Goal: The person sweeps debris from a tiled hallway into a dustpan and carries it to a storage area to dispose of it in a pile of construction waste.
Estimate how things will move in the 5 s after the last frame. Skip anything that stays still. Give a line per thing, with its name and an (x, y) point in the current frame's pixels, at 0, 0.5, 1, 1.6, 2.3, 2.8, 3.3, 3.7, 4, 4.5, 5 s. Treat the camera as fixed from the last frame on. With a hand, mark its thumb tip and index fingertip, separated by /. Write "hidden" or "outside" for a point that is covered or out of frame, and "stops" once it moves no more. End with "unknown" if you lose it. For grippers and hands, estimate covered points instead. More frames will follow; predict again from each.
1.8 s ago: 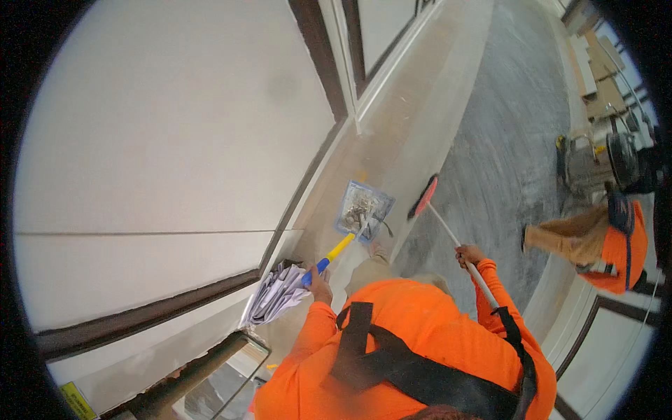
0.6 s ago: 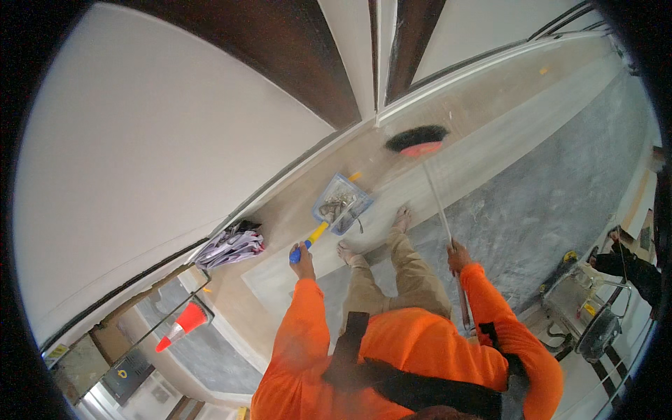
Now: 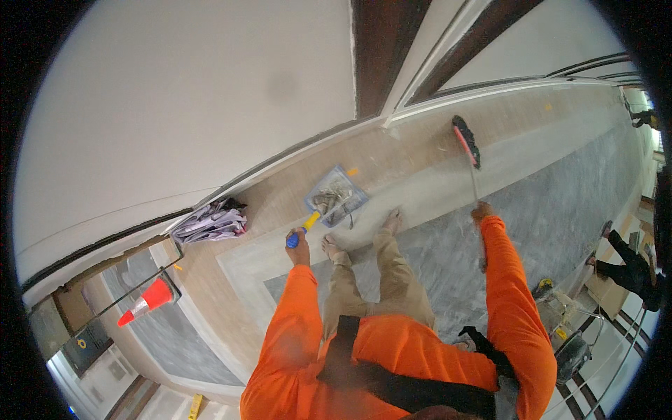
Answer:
blue dustpan with yellow handle: (333, 199) (330, 198) (323, 202) (315, 204) (305, 212) (294, 221) (289, 225) (285, 231) (286, 229) (294, 221) (355, 195)
red broom with black bristles: (466, 145) (393, 165) (374, 173) (364, 185) (354, 187) (343, 188) (288, 216) (340, 186) (307, 211) (346, 194) (457, 251)
left hand: (299, 229)/(296, 229) (297, 226)/(293, 225) (296, 232)/(292, 232) (292, 223)/(287, 222) (281, 235)/(276, 234) (269, 242)/(265, 242) (269, 241)/(266, 242) (265, 253)/(262, 254) (267, 249)/(263, 250) (262, 252)/(262, 252) (296, 217)/(295, 217)
right hand: (471, 212)/(474, 206) (462, 267)/(459, 243) (457, 264)/(451, 242) (429, 279)/(427, 257) (422, 279)/(424, 259) (427, 284)/(429, 260) (391, 293)/(387, 273) (415, 275)/(416, 252) (394, 289)/(398, 267) (419, 289)/(425, 271) (438, 310)/(440, 310)

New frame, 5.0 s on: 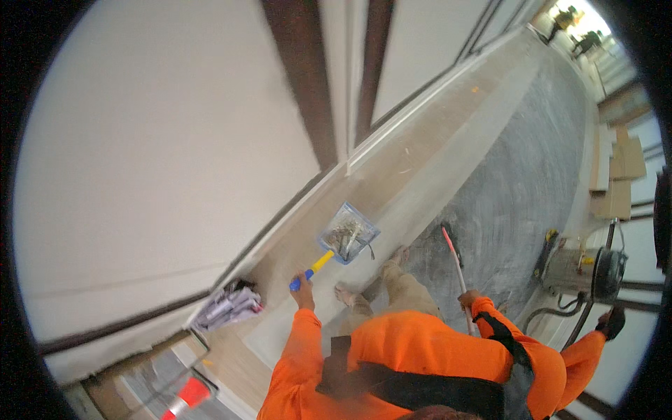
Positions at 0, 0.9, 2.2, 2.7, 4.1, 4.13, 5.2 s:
blue dustpan with yellow handle: (345, 236) (429, 149) (502, 102) (525, 108) (535, 95) (535, 94) (557, 97)
red broom with black bristles: (452, 246) (471, 239) (514, 204) (534, 189) (551, 164) (551, 163) (571, 116)
left hand: (304, 272)/(303, 272) (370, 140)/(369, 153) (471, 68)/(468, 78) (502, 73)/(497, 81) (516, 71)/(514, 77) (516, 70)/(514, 76) (545, 74)/(542, 77)
right hand: (457, 302)/(460, 302) (460, 278)/(458, 283) (509, 202)/(506, 209) (521, 182)/(520, 185) (548, 161)/(546, 163) (548, 160)/(547, 161) (577, 119)/(576, 121)

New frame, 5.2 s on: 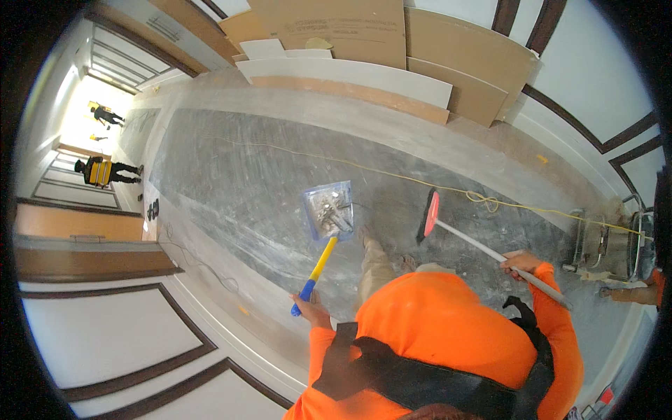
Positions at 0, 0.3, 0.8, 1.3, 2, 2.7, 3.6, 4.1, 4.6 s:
blue dustpan with yellow handle: (329, 216) (339, 164) (340, 130) (349, 124) (366, 116) (339, 115) (323, 118) (317, 119) (313, 119)
red broom with black bristles: (430, 215) (462, 146) (517, 157) (515, 149) (503, 139) (486, 145) (417, 114) (422, 110) (425, 123)
left hand: (291, 295)/(300, 292) (283, 209)/(293, 213) (258, 170)/(268, 177) (265, 151)/(278, 160) (280, 134)/(290, 146) (262, 133)/(272, 142) (255, 134)/(261, 143) (249, 142)/(257, 150) (250, 137)/(256, 146)
right hand: (505, 265)/(502, 264) (509, 224)/(509, 226) (507, 208)/(510, 212) (495, 196)/(500, 198) (483, 188)/(488, 190) (460, 200)/(470, 200) (424, 170)/(432, 167) (430, 177)/(436, 172) (415, 198)/(428, 192)

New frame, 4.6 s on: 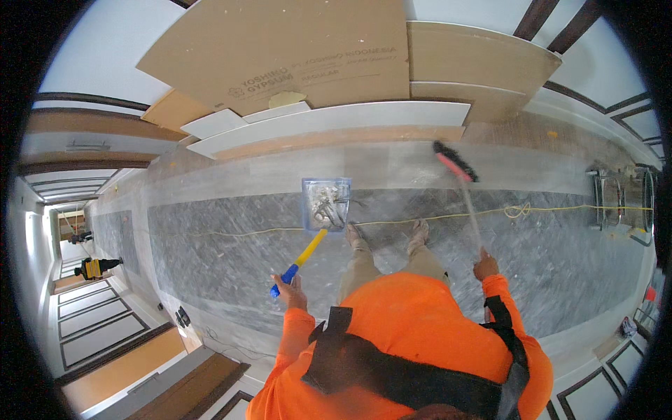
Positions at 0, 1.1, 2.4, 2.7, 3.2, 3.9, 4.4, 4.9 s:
blue dustpan with yellow handle: (326, 209) (332, 185) (326, 183) (313, 186) (307, 189) (294, 203) (293, 201) (269, 216)
red broom with black bristles: (455, 164) (410, 171) (331, 170) (368, 170) (298, 171) (282, 190) (283, 177) (319, 175)
left hand: (272, 275)/(281, 274) (309, 193)/(308, 196) (309, 187)/(307, 189) (294, 194)/(292, 195) (287, 196)/(285, 198) (280, 210)/(279, 211) (267, 235)/(272, 237) (243, 279)/(250, 278)
right hand: (476, 263)/(484, 248) (441, 280)/(449, 260) (388, 279)/(395, 259) (401, 268)/(412, 249) (361, 272)/(371, 252) (353, 268)/(360, 250) (377, 268)/(380, 246) (398, 237)/(396, 223)

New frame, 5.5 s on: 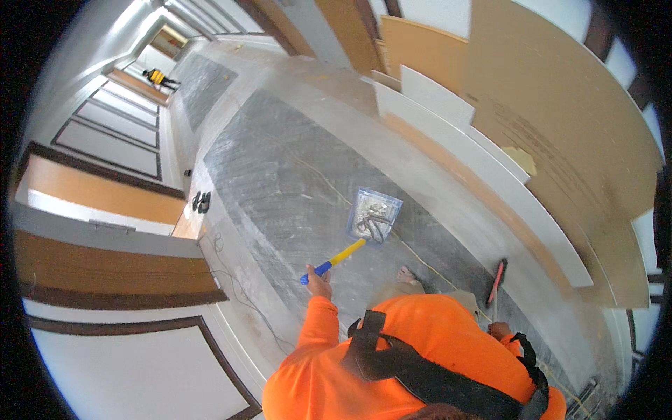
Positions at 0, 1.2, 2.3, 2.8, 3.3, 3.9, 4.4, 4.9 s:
blue dustpan with yellow handle: (373, 219) (267, 155) (289, 105) (304, 95) (301, 100) (313, 92) stops
red broom with black bristles: (497, 282) (384, 170) (398, 141) (413, 151) (338, 113) (343, 107) (332, 104) (326, 84)
left hand: (306, 267)/(313, 267) (215, 216)/(224, 216) (221, 118)/(227, 124) (238, 99)/(242, 104) (262, 89)/(263, 92) (301, 84)/(300, 85) (302, 84)/(302, 85) (297, 85)/(296, 86)
right hand: (488, 326)/(491, 329) (382, 190)/(382, 193) (349, 189)/(356, 190) (353, 194)/(364, 200) (293, 162)/(305, 163) (285, 154)/(302, 154) (277, 139)/(291, 141) (272, 126)/(290, 126)

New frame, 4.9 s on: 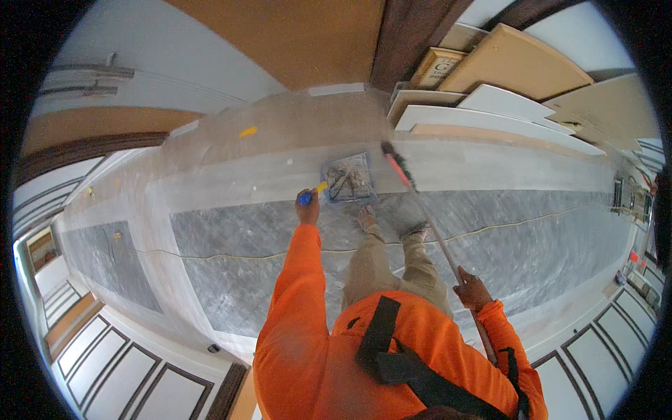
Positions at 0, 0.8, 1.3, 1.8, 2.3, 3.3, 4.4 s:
blue dustpan with yellow handle: (345, 180) (335, 190) (337, 192) (313, 210) (272, 259) (208, 317) (136, 322)
red broom with black bristles: (398, 168) (354, 176) (446, 184) (455, 195) (444, 182) (261, 167) (143, 222)
left hand: (315, 190)/(311, 190) (304, 207)/(300, 208) (290, 237)/(292, 236) (288, 301)/(295, 290) (291, 335)/(296, 320) (256, 370)/(260, 356) (161, 354)/(166, 345)
right hand: (456, 287)/(460, 266) (447, 289)/(447, 265) (483, 264)/(487, 255) (474, 235)/(474, 233) (441, 195)/(443, 191) (277, 173)/(281, 166) (152, 219)/(155, 216)

